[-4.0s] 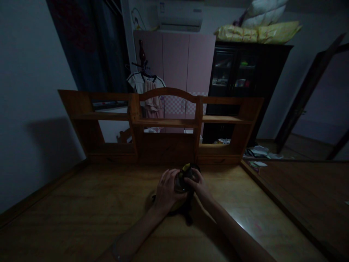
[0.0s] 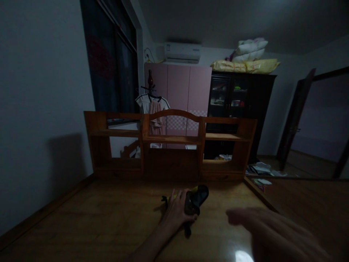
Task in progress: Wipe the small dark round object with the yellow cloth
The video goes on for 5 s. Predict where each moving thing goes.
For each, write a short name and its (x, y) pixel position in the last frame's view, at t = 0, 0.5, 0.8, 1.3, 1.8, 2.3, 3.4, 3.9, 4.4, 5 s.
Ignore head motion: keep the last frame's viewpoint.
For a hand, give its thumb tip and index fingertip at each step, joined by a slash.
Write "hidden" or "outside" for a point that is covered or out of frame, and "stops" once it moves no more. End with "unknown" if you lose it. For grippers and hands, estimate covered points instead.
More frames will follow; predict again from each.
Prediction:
left hand: (196, 219)/(191, 192) (196, 219)/(192, 191) (198, 218)/(193, 192) (193, 218)/(196, 192) (192, 222)/(196, 194) (191, 211)/(197, 194) unknown
right hand: (236, 217)/(225, 202) (200, 190)/(198, 195) (194, 199)/(193, 197) (196, 199)/(193, 197) (197, 205)/(195, 203) (196, 202)/(194, 203) unknown

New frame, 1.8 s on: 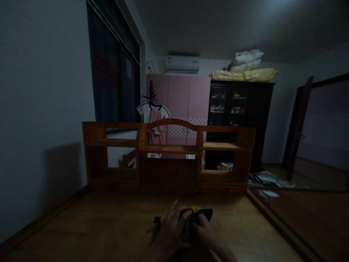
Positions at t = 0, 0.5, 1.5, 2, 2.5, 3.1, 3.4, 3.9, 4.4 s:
left hand: (188, 246)/(192, 212) (186, 231)/(193, 212) unknown

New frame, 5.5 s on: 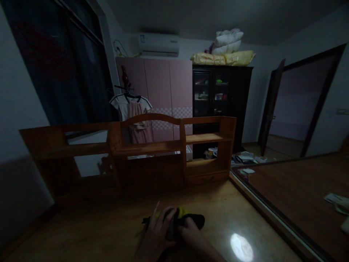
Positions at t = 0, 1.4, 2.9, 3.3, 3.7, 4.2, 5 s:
small dark round glass object: (171, 226) (172, 224) (172, 226) (171, 226) (172, 225) (172, 225) (167, 217)
yellow and dark grey cloth: hidden (186, 216) (185, 216) (186, 214) (187, 210) (186, 207) (184, 208)
left hand: (170, 235)/(176, 210) (176, 233)/(176, 209) (176, 236)/(176, 209) (176, 235)/(176, 209) (175, 232)/(174, 208) (176, 235)/(172, 208) (173, 223)/(163, 203)

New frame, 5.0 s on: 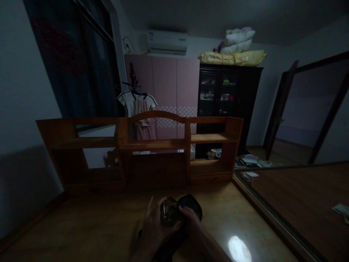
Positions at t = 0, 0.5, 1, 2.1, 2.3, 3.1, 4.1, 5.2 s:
small dark round glass object: (169, 213) (174, 218) (173, 218) (171, 216) (172, 217) (172, 220) (173, 220) (174, 222)
left hand: (175, 219)/(166, 199) (180, 231)/(177, 204) (177, 226)/(177, 202) (177, 225)/(171, 201) (178, 228)/(173, 202) (180, 228)/(176, 203) (178, 232)/(175, 203) (179, 234)/(178, 206)
right hand: (180, 207)/(175, 207) (185, 217)/(184, 217) (185, 216)/(183, 223) (181, 207)/(190, 192) (180, 210)/(184, 195) (182, 213)/(184, 193) (182, 212)/(180, 201) (182, 214)/(177, 205)

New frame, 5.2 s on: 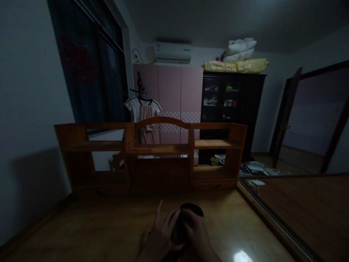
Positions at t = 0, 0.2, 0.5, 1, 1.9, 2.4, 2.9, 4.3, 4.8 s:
small dark round glass object: (178, 229) (178, 228) (176, 222) (175, 221) (175, 219) (177, 225) (178, 229) (177, 228) (179, 226)
left hand: (183, 241)/(182, 211) (184, 239)/(183, 211) (181, 233)/(177, 206) (179, 230)/(173, 205) (179, 228)/(173, 203) (182, 236)/(181, 208) (183, 240)/(183, 212) (184, 237)/(182, 210) (181, 231)/(185, 214)
right hand: (186, 220)/(181, 211) (185, 219)/(181, 212) (187, 215)/(186, 208) (188, 209)/(184, 208) (189, 216)/(187, 212) (185, 221)/(181, 214) (187, 220)/(185, 220) (186, 222)/(184, 220) (185, 224)/(182, 219)

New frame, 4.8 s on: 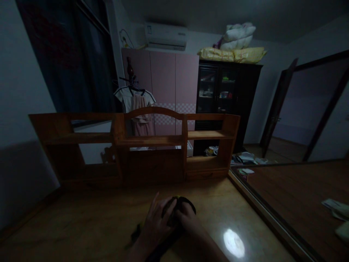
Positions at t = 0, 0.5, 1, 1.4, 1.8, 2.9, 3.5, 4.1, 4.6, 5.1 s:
small dark round glass object: (170, 213) (173, 215) (172, 213) (171, 209) (172, 215) (170, 214) (164, 205) (169, 208) (167, 206) (167, 205)
left hand: (173, 218)/(176, 202) (168, 221)/(179, 203) (174, 224)/(176, 201) (166, 219)/(175, 201) (170, 221)/(178, 201) (175, 223)/(174, 199) (171, 213)/(163, 193) (175, 218)/(166, 192) (174, 216)/(164, 191) (172, 213)/(164, 191)
right hand: (177, 211)/(174, 206) (180, 210)/(177, 212) (179, 207)/(177, 209) (175, 207)/(171, 204) (181, 211)/(178, 212) (179, 211)/(178, 211) (175, 205)/(169, 204) (179, 199)/(171, 199) (178, 208)/(174, 197) (177, 203)/(176, 196)

